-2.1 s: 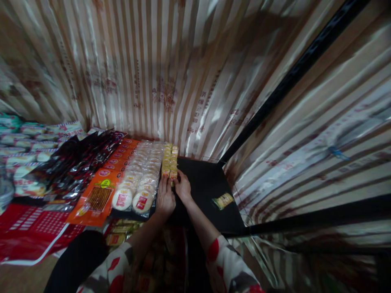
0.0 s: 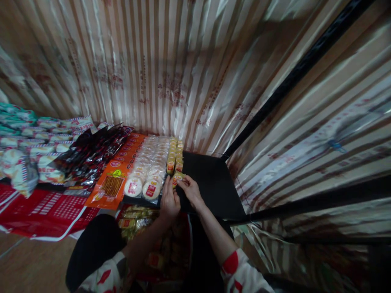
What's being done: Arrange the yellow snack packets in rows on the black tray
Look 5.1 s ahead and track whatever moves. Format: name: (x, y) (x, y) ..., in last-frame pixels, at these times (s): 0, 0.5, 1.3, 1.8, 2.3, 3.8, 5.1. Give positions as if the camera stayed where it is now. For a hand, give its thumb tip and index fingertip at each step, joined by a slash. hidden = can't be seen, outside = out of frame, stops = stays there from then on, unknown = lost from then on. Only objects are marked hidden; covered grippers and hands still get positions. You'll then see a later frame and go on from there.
yellow snack packet: (178, 177) (171, 170) stops
left hand: (174, 193)/(174, 179) (174, 193)/(174, 179) (177, 186)/(179, 176) stops
right hand: (177, 181)/(178, 179) (174, 172)/(174, 170) (181, 178)/(179, 171) (182, 179)/(178, 171) (182, 180)/(178, 170) (176, 228)/(174, 221) (184, 215)/(187, 205)

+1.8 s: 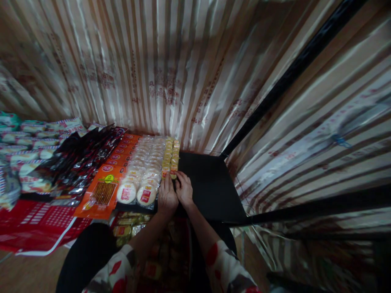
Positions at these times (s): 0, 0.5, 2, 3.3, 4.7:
yellow snack packet: hidden hidden hidden (173, 214) (166, 178)
right hand: (179, 182)/(174, 173) (179, 182)/(174, 172) (174, 233)/(172, 226) (181, 222)/(184, 210) (168, 184)/(170, 179)

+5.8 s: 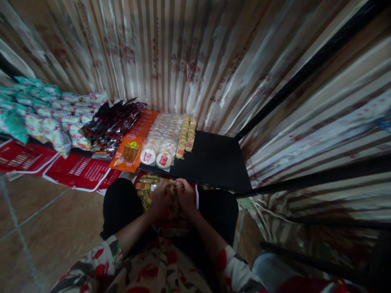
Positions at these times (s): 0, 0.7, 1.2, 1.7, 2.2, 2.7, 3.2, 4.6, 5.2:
yellow snack packet: hidden (167, 203) (181, 188) (191, 175) (193, 151) (190, 149) stops
yellow snack packet: hidden hidden hidden hidden hidden hidden hidden (157, 193) (171, 186)
left hand: (168, 187)/(172, 185) (157, 199)/(161, 196) (174, 192)/(176, 189) (186, 174)/(187, 172) (188, 169)/(192, 159) (185, 165)/(189, 154) (187, 164)/(188, 154) (154, 195)/(155, 193) (168, 190)/(164, 185)
right hand: (178, 183)/(175, 181) (169, 212)/(169, 200) (179, 193)/(182, 190) (190, 179)/(192, 174) (194, 155)/(197, 152) (191, 150)/(193, 148) (190, 149)/(192, 147) unknown

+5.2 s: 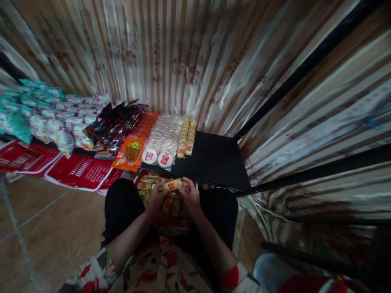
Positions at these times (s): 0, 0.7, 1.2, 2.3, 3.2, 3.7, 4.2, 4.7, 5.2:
yellow snack packet: (173, 185) (191, 159) (190, 151) stops
yellow snack packet: hidden hidden hidden hidden hidden (155, 189) (164, 190) (181, 170) (181, 156)
left hand: (169, 188)/(166, 184) (185, 176)/(188, 167) (187, 170)/(189, 158) (181, 182)/(186, 178) (153, 190)/(149, 183) (150, 188)/(152, 187) (159, 190)/(165, 189) (177, 180)/(178, 167) (183, 169)/(184, 159)
right hand: (178, 186)/(182, 179) (194, 160)/(197, 151) (192, 152)/(194, 146) (191, 162)/(193, 156) (158, 193)/(154, 184) (157, 191)/(154, 185) (161, 191)/(161, 189) (184, 175)/(183, 169) (185, 161)/(186, 155)

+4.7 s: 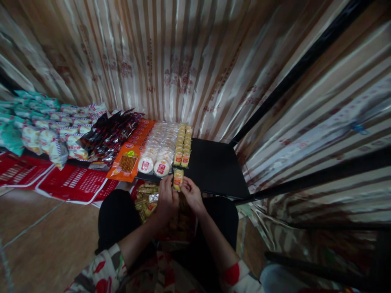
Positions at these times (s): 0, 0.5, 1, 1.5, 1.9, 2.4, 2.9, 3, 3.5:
yellow snack packet: (178, 179) (178, 164) stops
yellow snack packet: hidden hidden hidden hidden hidden hidden (167, 211) (166, 210) (170, 201)
left hand: (174, 190)/(174, 177) (180, 177)/(181, 168) (180, 174)/(181, 167) (184, 174)/(185, 168) (178, 182)/(182, 177) (164, 216)/(164, 211) (164, 215)/(163, 208) (165, 216)/(164, 209) (171, 205)/(170, 204)
right hand: (180, 184)/(180, 178) (182, 169)/(183, 163) (183, 168)/(181, 167) (184, 170)/(182, 164) (187, 170)/(184, 164) (170, 211)/(166, 209) (173, 212)/(171, 205) (173, 211)/(171, 205) (177, 207)/(175, 197)

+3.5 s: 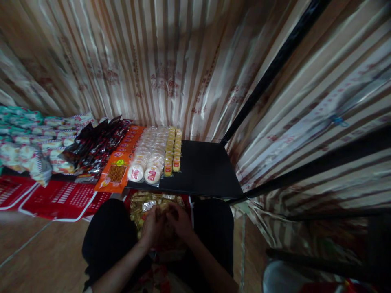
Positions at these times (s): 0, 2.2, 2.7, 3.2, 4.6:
yellow snack packet: (162, 208) hidden (184, 136) stops

